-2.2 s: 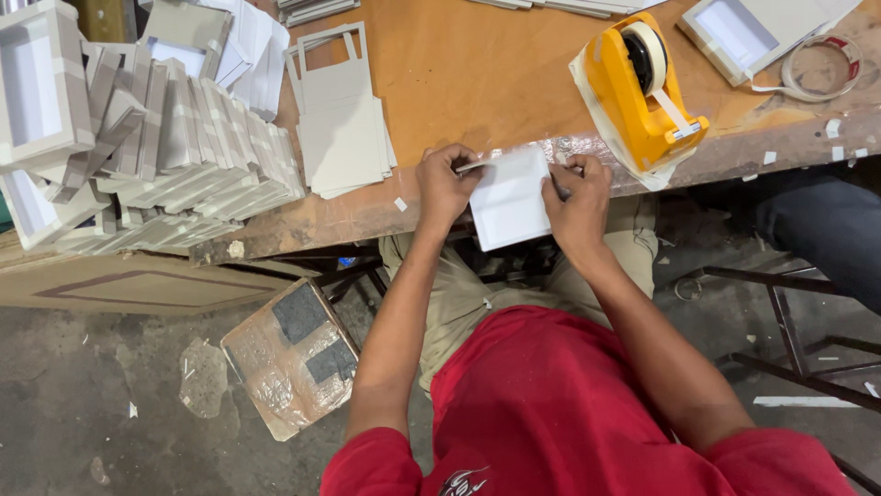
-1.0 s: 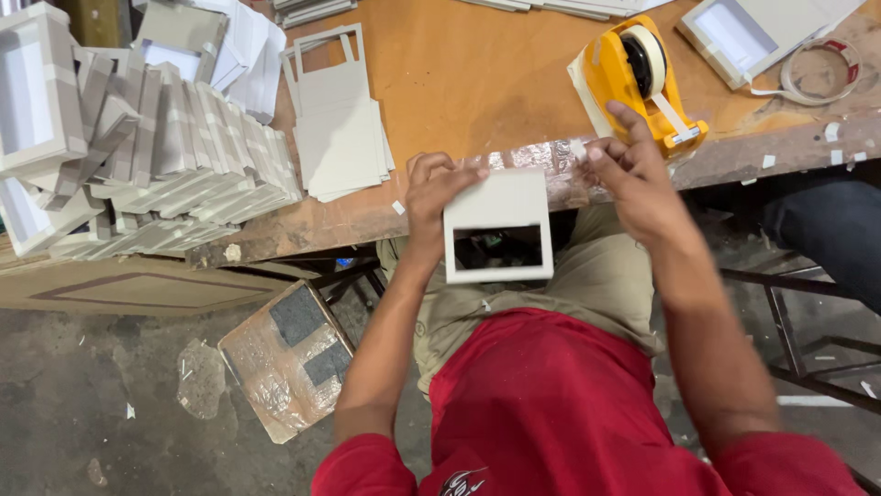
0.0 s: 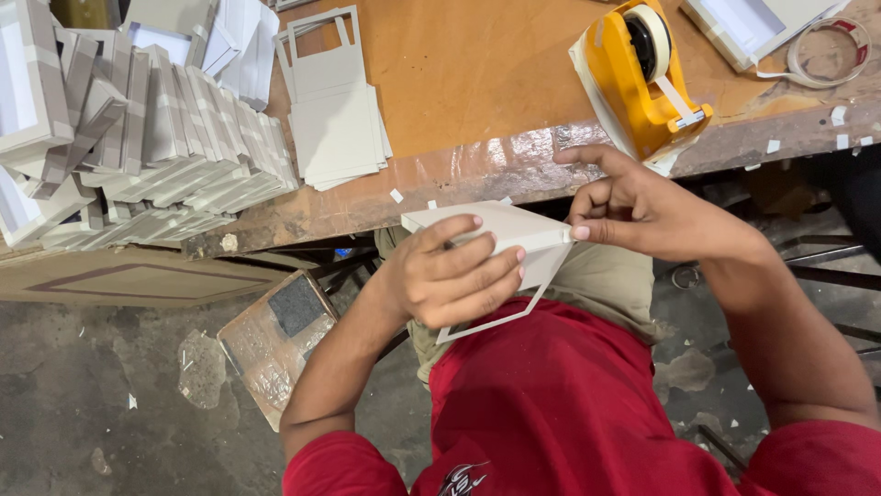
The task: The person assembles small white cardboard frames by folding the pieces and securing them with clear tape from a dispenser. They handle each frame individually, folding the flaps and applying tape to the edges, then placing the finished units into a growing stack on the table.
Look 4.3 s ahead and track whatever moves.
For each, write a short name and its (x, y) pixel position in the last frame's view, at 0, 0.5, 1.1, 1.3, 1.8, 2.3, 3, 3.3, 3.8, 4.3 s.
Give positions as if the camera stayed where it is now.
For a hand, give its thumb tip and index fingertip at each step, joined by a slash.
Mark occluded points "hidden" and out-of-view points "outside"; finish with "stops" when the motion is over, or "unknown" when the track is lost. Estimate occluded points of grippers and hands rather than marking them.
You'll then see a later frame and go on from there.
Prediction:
white cardboard box frame with window: (496, 251) (488, 250) (492, 179) (495, 178) (501, 185) stops
left hand: (508, 268)/(515, 264) (517, 291)/(529, 287) (458, 157)/(445, 142) (466, 155)/(448, 140) (472, 167)/(463, 150) (475, 166)/(468, 150) (475, 158)/(464, 149) stops
right hand: (577, 234)/(554, 161) (573, 242)/(577, 167) (525, 146)/(527, 136) (524, 148)/(523, 139) (526, 147)/(535, 122) (525, 151)/(521, 137) (645, 107)/(654, 89) (697, 89)/(704, 97) (699, 89)/(706, 86) (773, 154)/(781, 141)

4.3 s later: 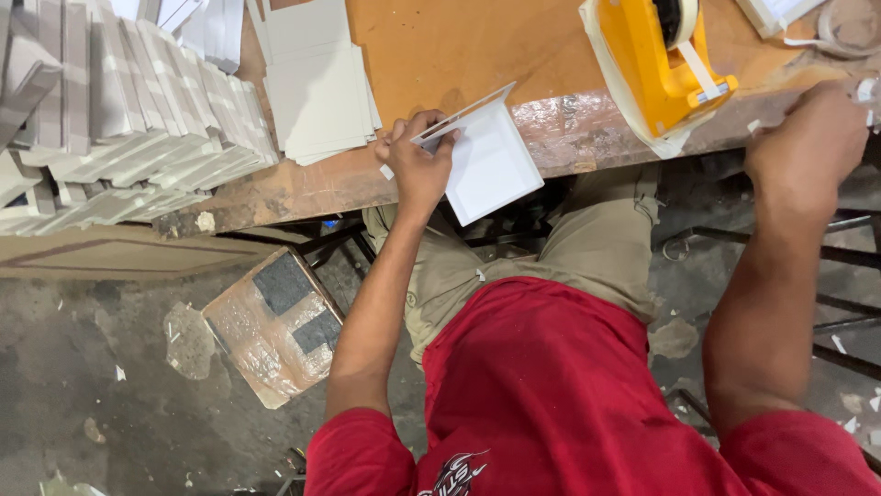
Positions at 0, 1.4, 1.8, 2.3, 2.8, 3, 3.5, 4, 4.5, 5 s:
white cardboard box frame with window: (490, 161) (496, 134) (495, 131) (498, 121) (496, 119) (501, 120) (494, 117) (495, 122) (495, 115) (462, 138)
small piece of tape: (754, 127) (504, 254) hidden hidden hidden hidden hidden hidden hidden hidden
left hand: (456, 134)/(446, 127) (482, 267)/(492, 254) (414, 207)/(413, 200) (439, 173)/(437, 166) (446, 177)/(443, 164) (451, 182)/(449, 170) (456, 181)/(452, 172) (478, 204)/(451, 178) (473, 201)/(466, 188) (414, 123)/(387, 74)
right hand: (778, 137)/(788, 124) (506, 247)/(498, 219) (496, 179)/(498, 147) (472, 184)/(459, 171) (470, 183)/(458, 171) (467, 182)/(460, 172) (469, 181)/(459, 171) (499, 183)/(459, 167) (488, 181)/(457, 162) (492, 197)/(507, 141)

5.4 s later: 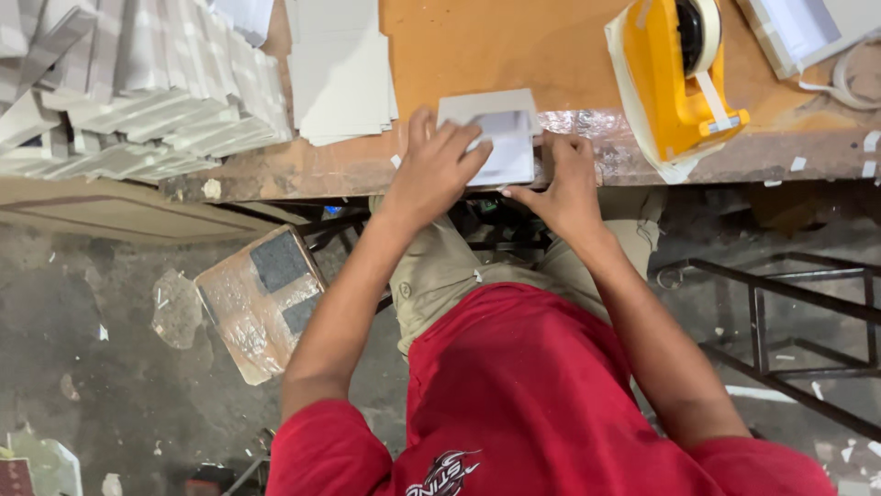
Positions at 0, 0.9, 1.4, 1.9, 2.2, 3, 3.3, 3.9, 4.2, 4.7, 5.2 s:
white cardboard box frame with window: (487, 138) (477, 141) (476, 139) (475, 136) (492, 134) (491, 137) (492, 133) (493, 129) (494, 131) (499, 131) (511, 127)
small piece of tape: hidden hidden hidden (731, 194) (559, 194) (524, 173) (523, 172) hidden hidden hidden hidden
left hand: (469, 160)/(484, 140) (491, 195)/(493, 182) (489, 191)/(492, 178) (491, 188)/(494, 176) (517, 184)/(513, 167) (513, 182)/(509, 171) (512, 184)/(507, 170) (510, 182)/(508, 166) (512, 184)/(509, 168) (479, 183)/(486, 168) (456, 161)/(478, 146)
right hand: (509, 193)/(541, 140) (729, 104)/(737, 98) (732, 114)/(750, 116) (742, 205)/(751, 205) (567, 200)/(590, 191) (526, 171)/(553, 167) (524, 170)/(548, 169) (528, 170)/(567, 160) (630, 134)/(646, 127) (711, 100)/(723, 99) (730, 126)/(748, 122)

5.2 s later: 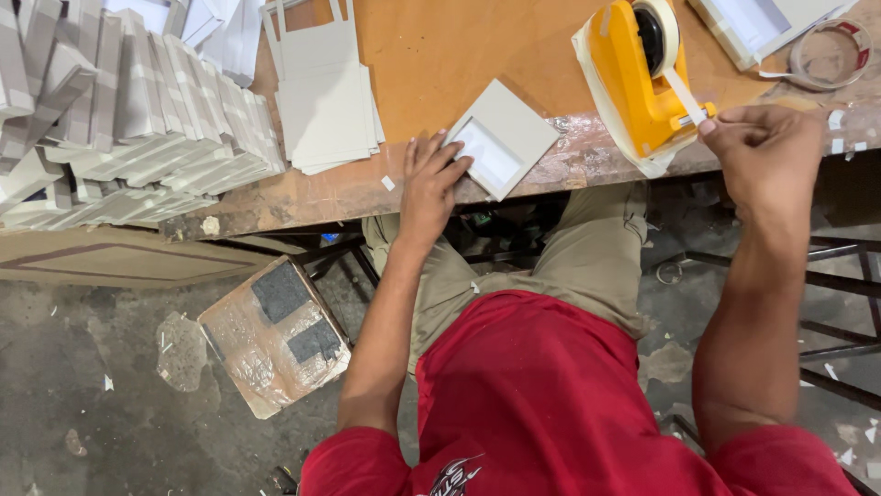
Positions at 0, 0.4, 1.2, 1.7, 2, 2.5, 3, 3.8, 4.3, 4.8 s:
white cardboard box frame with window: (498, 139) (500, 137) (491, 134) (493, 134) (493, 133) (494, 127) (499, 141) (514, 162) (497, 138) (492, 136)
small piece of tape: hidden (719, 160) (532, 165) (527, 163) hidden hidden hidden hidden hidden hidden
left hand: (448, 175)/(469, 160) (457, 179)/(471, 158) (516, 181)/(508, 177) (517, 181)/(508, 177) (518, 182)/(510, 176) (520, 171)/(482, 87) (516, 202)/(457, 117) (481, 219)/(511, 137) (455, 124)/(494, 91) (449, 134)/(437, 116)
right hand: (703, 123)/(719, 117) (723, 164)/(748, 158) (534, 162)/(558, 148) (530, 162)/(556, 157) (533, 170)/(557, 158) (530, 161)/(551, 147) (532, 195)/(539, 184) (652, 107)/(667, 93) (680, 91)/(691, 90) (703, 129)/(740, 115)

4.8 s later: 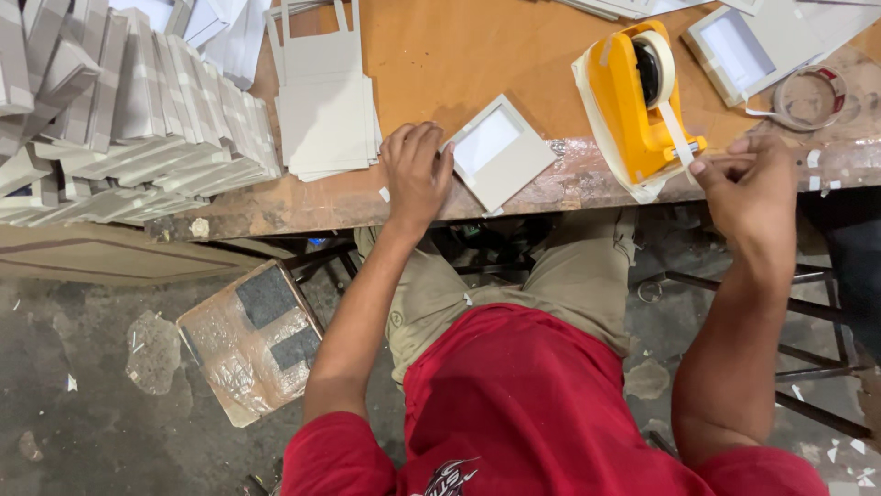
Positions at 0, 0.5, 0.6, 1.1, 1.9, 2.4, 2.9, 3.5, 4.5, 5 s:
white cardboard box frame with window: (497, 153) (497, 153) (497, 153) (497, 153) (497, 155) (495, 154) (495, 157) (506, 180) (473, 151) (474, 147)
small piece of tape: hidden (698, 174) (708, 199) (575, 258) (526, 192) (521, 183) (518, 184) (523, 216) hidden hidden
left hand: (453, 149)/(442, 131) (454, 148)/(444, 135) (455, 148)/(445, 136) (571, 252)/(570, 239) (490, 190)/(480, 171) (485, 189)/(473, 171) (517, 204)/(491, 148) (518, 238)/(494, 178) (436, 175)/(459, 145) (452, 171)/(445, 143)
right hand: (697, 160)/(732, 148) (714, 179)/(729, 178) (717, 203)/(733, 198) (580, 260)/(595, 214) (527, 193)/(549, 162) (523, 182)/(559, 153) (520, 183)/(559, 155) (531, 219)/(547, 192) (677, 126)/(682, 125) (687, 136)/(708, 125)

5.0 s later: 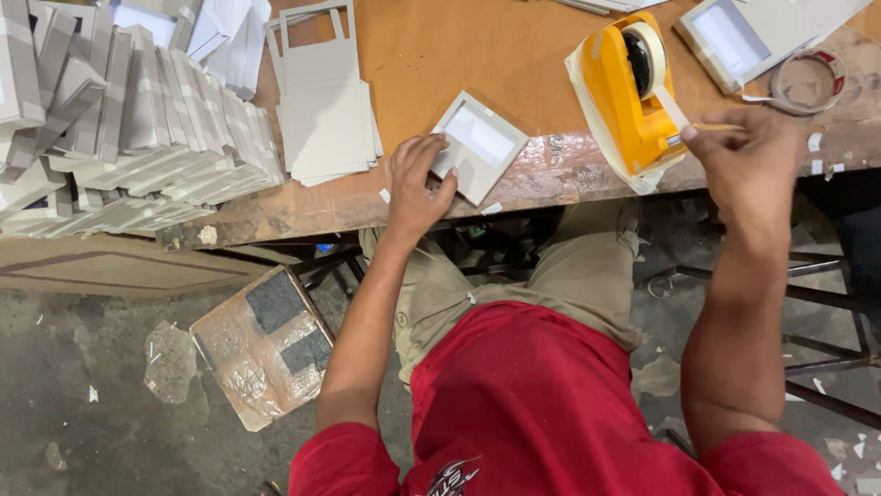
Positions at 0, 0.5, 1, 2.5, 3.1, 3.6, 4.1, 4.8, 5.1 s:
white cardboard box frame with window: (472, 147) (476, 150) (470, 150) (477, 189) (483, 248) hidden hidden hidden hidden
small piece of tape: hidden (707, 205) (515, 186) hidden hidden hidden hidden hidden hidden
left hand: (452, 173)/(444, 144) (468, 179)/(448, 140) (489, 195)/(458, 122) (504, 242)/(460, 162) (495, 330)/(427, 208) unknown
right hand: (685, 132)/(705, 121) (718, 203)/(729, 195) (520, 188)/(538, 172) (519, 233)/(523, 212) (567, 196)/(582, 185) (589, 233)/(606, 217) (589, 233)/(607, 215) (590, 260)/(607, 238) (569, 251)/(585, 227)

